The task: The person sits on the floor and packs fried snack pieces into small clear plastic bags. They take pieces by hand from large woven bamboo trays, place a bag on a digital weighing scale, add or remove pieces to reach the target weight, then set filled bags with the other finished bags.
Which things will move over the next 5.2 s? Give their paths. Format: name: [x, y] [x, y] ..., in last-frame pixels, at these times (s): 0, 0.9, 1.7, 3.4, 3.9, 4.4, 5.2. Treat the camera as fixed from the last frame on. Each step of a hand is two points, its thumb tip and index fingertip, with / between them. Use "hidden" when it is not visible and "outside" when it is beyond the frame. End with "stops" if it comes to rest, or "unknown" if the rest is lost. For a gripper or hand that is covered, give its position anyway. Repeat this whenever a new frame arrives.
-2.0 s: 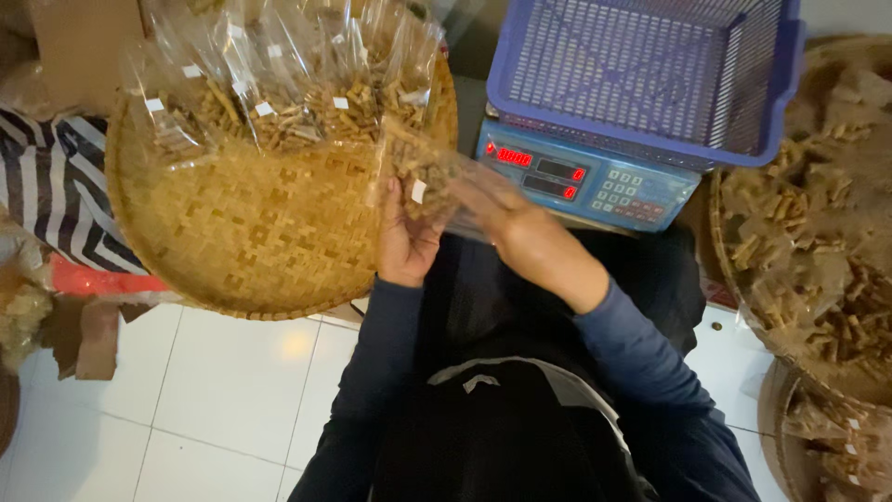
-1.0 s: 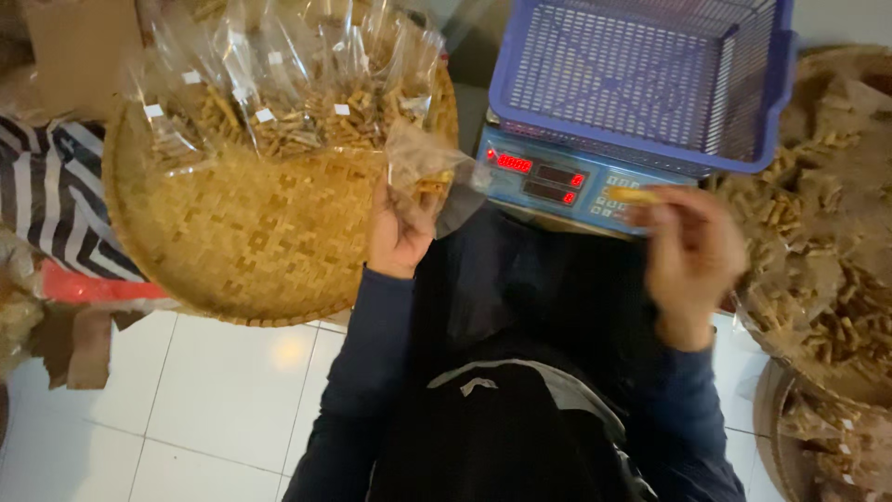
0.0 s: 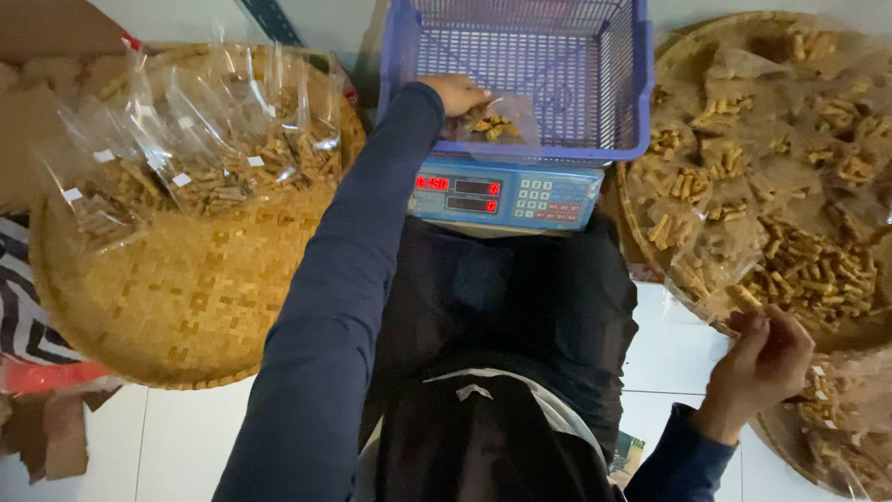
clear bag of fried snacks: [495, 124] [488, 121] [488, 121] [93, 172] [113, 188] [125, 198] [125, 198]
clear bag of fried snacks: [714, 268] [714, 268] [714, 268] [714, 268] [714, 268] [714, 268] [731, 193]
fried snack stick: [746, 298] hidden [514, 132] hidden hidden hidden hidden
left hand: [494, 98]/[481, 102] [416, 113]/[410, 86] [360, 280]/[359, 269] [25, 155]/[15, 140] unknown
right hand: [763, 323]/[767, 317] [851, 332]/[852, 326] [545, 143]/[549, 133] unknown

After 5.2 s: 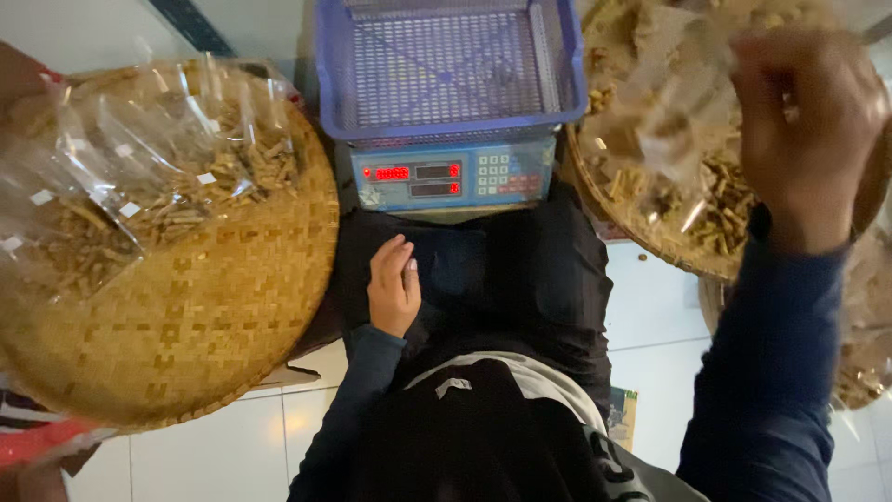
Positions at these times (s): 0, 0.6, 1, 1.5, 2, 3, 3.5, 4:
clear bag of fried snacks: [676, 119] [476, 85] [479, 87] [479, 87] [479, 87] [112, 217] [119, 220] [124, 223]
left hand: [408, 261]/[404, 246] [410, 255]/[404, 238] [405, 255]/[397, 239] [408, 254]/[403, 237] [429, 208]/[433, 177] [60, 192]/[55, 183] unknown
right hand: [755, 90]/[748, 83] [530, 78]/[511, 69] [796, 176]/[804, 175] [712, 212]/[723, 209] [717, 205]/[718, 203] [694, 192]/[701, 185] [716, 228]/[727, 217] [789, 195]/[804, 178]

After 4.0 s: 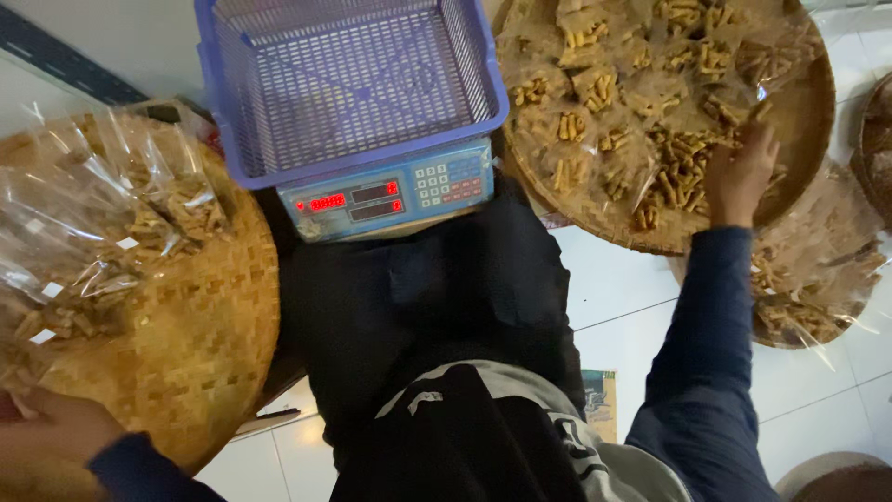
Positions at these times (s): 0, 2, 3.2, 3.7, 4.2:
clear bag of fried snacks: hidden outside [393, 101] stops
left hand: [39, 392]/outside [325, 286]/[316, 275] [323, 300]/[318, 290] [323, 300]/[317, 290] [356, 201]/[347, 169]
right hand: [734, 149]/[745, 129] outside unknown

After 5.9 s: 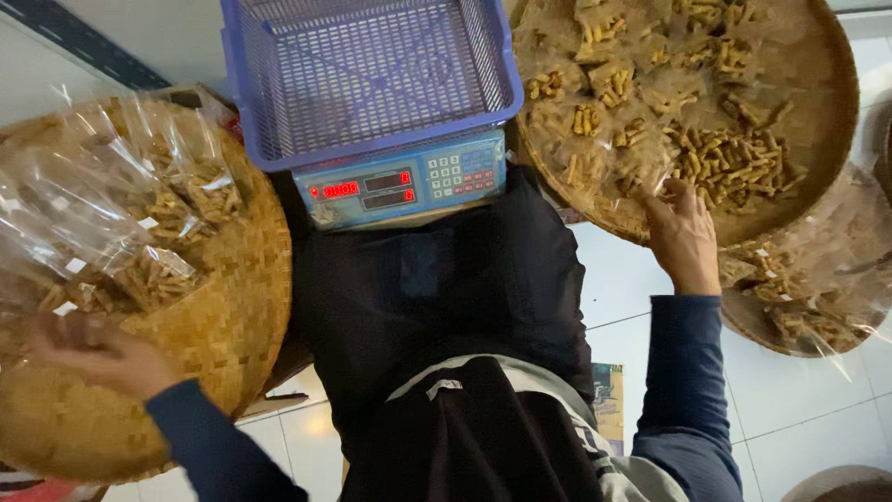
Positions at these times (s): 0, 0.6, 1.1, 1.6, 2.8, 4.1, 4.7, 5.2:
clear bag of fried snacks: [638, 170] [659, 168] [614, 97] [377, 48] [586, 149] [354, 59] [381, 98] [381, 98]
left hand: [94, 325]/[36, 322] [273, 303]/[245, 292] [353, 281]/[347, 268] [414, 269]/[403, 246] [566, 148]/[578, 144] [334, 206]/[391, 190] [361, 259]/[398, 245] [369, 260]/[402, 246]
right hand: [650, 216]/[642, 193] [693, 169]/[693, 177] [721, 77]/[714, 77] outside [659, 181]/[663, 161] [398, 57]/[395, 50] [564, 100]/[569, 77] [641, 170]/[655, 151]

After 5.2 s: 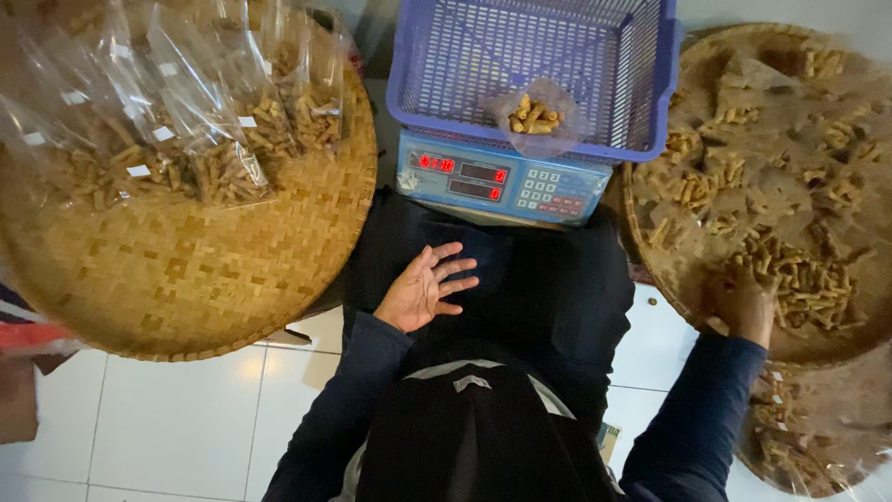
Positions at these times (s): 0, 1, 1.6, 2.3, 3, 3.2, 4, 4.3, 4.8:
clear bag of fried snacks: [535, 116] [535, 116] [535, 116] [535, 116] [301, 120] [264, 156] stops
fried snack stick: hidden [575, 115] [657, 254] hidden hidden hidden hidden hidden hidden
left hand: [426, 249]/[460, 247] [433, 251]/[462, 248] [436, 254]/[465, 251] [501, 130]/[531, 102] [261, 76]/[261, 66] [239, 133]/[241, 122] [185, 195]/[123, 166] [385, 276]/[372, 260] [380, 257]/[367, 236]
right hand: [707, 265]/[727, 252] [585, 124]/[586, 102] [673, 264]/[680, 254] [727, 283]/[734, 276] [722, 281]/[719, 281] [716, 284]/[716, 283] [768, 287]/[779, 280] [884, 237]/outside outside

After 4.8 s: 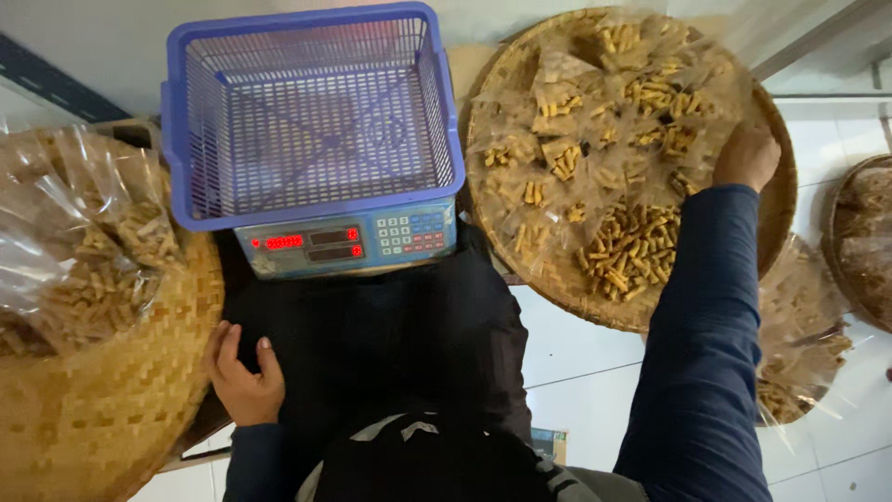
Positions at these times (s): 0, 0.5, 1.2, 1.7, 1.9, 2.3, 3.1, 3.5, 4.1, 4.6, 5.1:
clear bag of fried snacks: [694, 174] [718, 148] [352, 156] [363, 152] [363, 152] [363, 152] [217, 153] [122, 271] [128, 296] stops
left hand: [262, 341]/[235, 327] [265, 337]/[242, 324] [275, 331]/[259, 317] [275, 331]/[258, 317] [276, 330]/[262, 317] [286, 301]/[271, 283] [119, 156]/[117, 139] [73, 263]/[59, 251] [55, 335]/[3, 336] [256, 355]/[236, 349] [260, 346]/[241, 335]
right hand: [748, 125]/[743, 128] [814, 87]/[799, 89] [387, 165]/[366, 156] [635, 199]/[648, 174] [624, 245]/[665, 216] [625, 235]/[640, 239] [623, 240]/[630, 235] [620, 239]/[633, 234] [667, 225]/[677, 210] [739, 103]/[736, 67] [768, 78]/[762, 87]

